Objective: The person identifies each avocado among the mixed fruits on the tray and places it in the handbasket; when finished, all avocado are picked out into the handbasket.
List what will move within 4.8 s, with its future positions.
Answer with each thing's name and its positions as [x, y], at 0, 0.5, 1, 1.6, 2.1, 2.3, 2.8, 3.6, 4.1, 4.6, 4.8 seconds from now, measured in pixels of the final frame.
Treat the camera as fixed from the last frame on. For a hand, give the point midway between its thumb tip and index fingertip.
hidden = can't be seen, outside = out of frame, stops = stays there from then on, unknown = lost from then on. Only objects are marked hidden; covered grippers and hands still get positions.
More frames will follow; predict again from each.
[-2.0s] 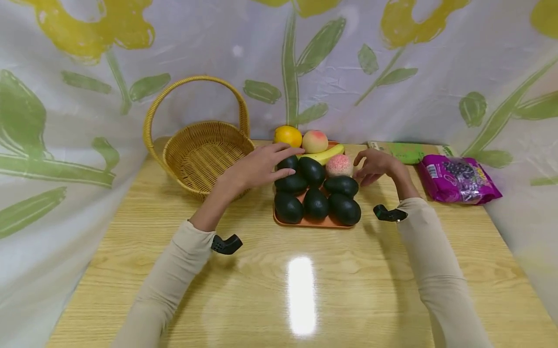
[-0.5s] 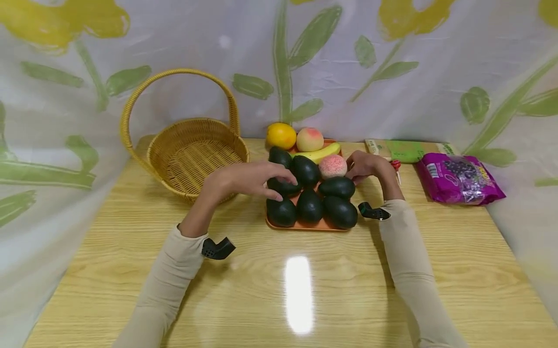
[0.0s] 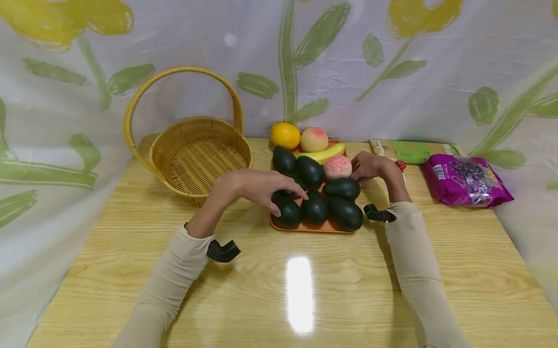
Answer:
dark green avocado: [286, 213] [286, 212] [287, 213] [286, 212] [284, 201] [283, 189] [243, 152] [200, 133] [192, 136] [187, 148] [188, 148]
left hand: [286, 208] [286, 212] [282, 214] [282, 215] [278, 207] [277, 194] [242, 154] [202, 133] [194, 134] [187, 149] [186, 149]

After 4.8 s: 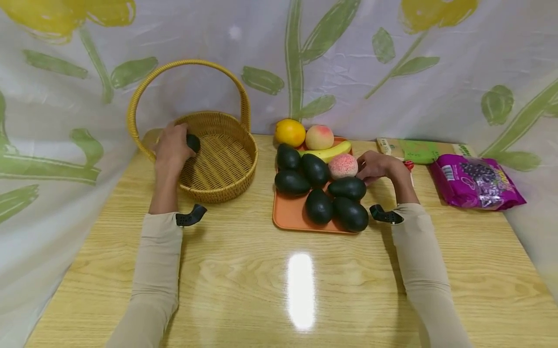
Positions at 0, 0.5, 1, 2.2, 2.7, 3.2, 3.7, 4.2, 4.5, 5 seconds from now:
left hand: [189, 146] [196, 136] [197, 137] [215, 130] [243, 140] [270, 153] [293, 161] [312, 178] [315, 193] [319, 207]

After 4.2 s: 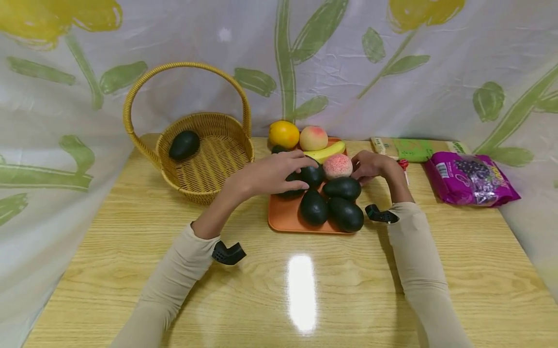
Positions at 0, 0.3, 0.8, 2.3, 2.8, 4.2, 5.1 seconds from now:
dark green avocado: [314, 209] [314, 209] [313, 209] [313, 210] [314, 211] [303, 183] [248, 130]
left hand: [305, 179] [309, 194] [314, 208] [315, 219] [315, 219] [303, 188] [251, 129]

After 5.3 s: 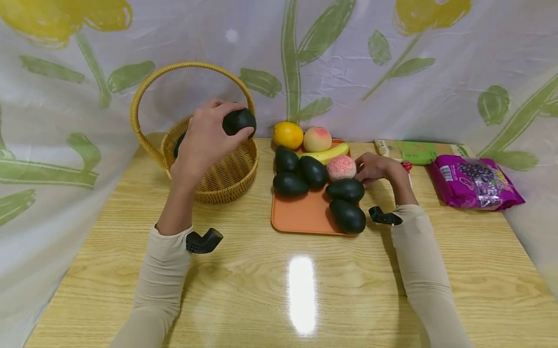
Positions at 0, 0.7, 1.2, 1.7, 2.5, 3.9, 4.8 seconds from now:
dark green avocado: [239, 123] [221, 117] [217, 124] [227, 136] stops
left hand: [242, 121] [221, 108] [217, 118] [219, 141] [218, 140] [281, 149] [295, 184]

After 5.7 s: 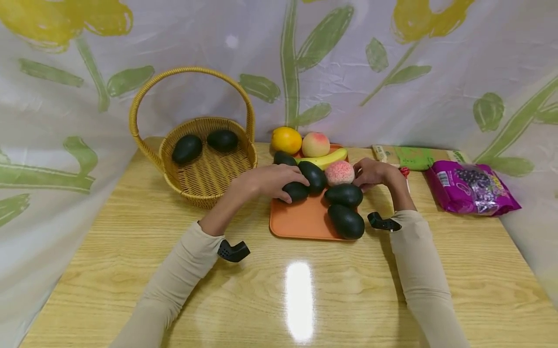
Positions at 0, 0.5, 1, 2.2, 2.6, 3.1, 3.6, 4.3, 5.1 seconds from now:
dark green avocado: [292, 191] [291, 192] [291, 195] [280, 178] [247, 163] [218, 150] [198, 147] [191, 157] [193, 163]
left hand: [293, 194] [291, 195] [290, 200] [281, 181] [252, 166] [222, 152] [204, 148] [193, 159] [191, 162]

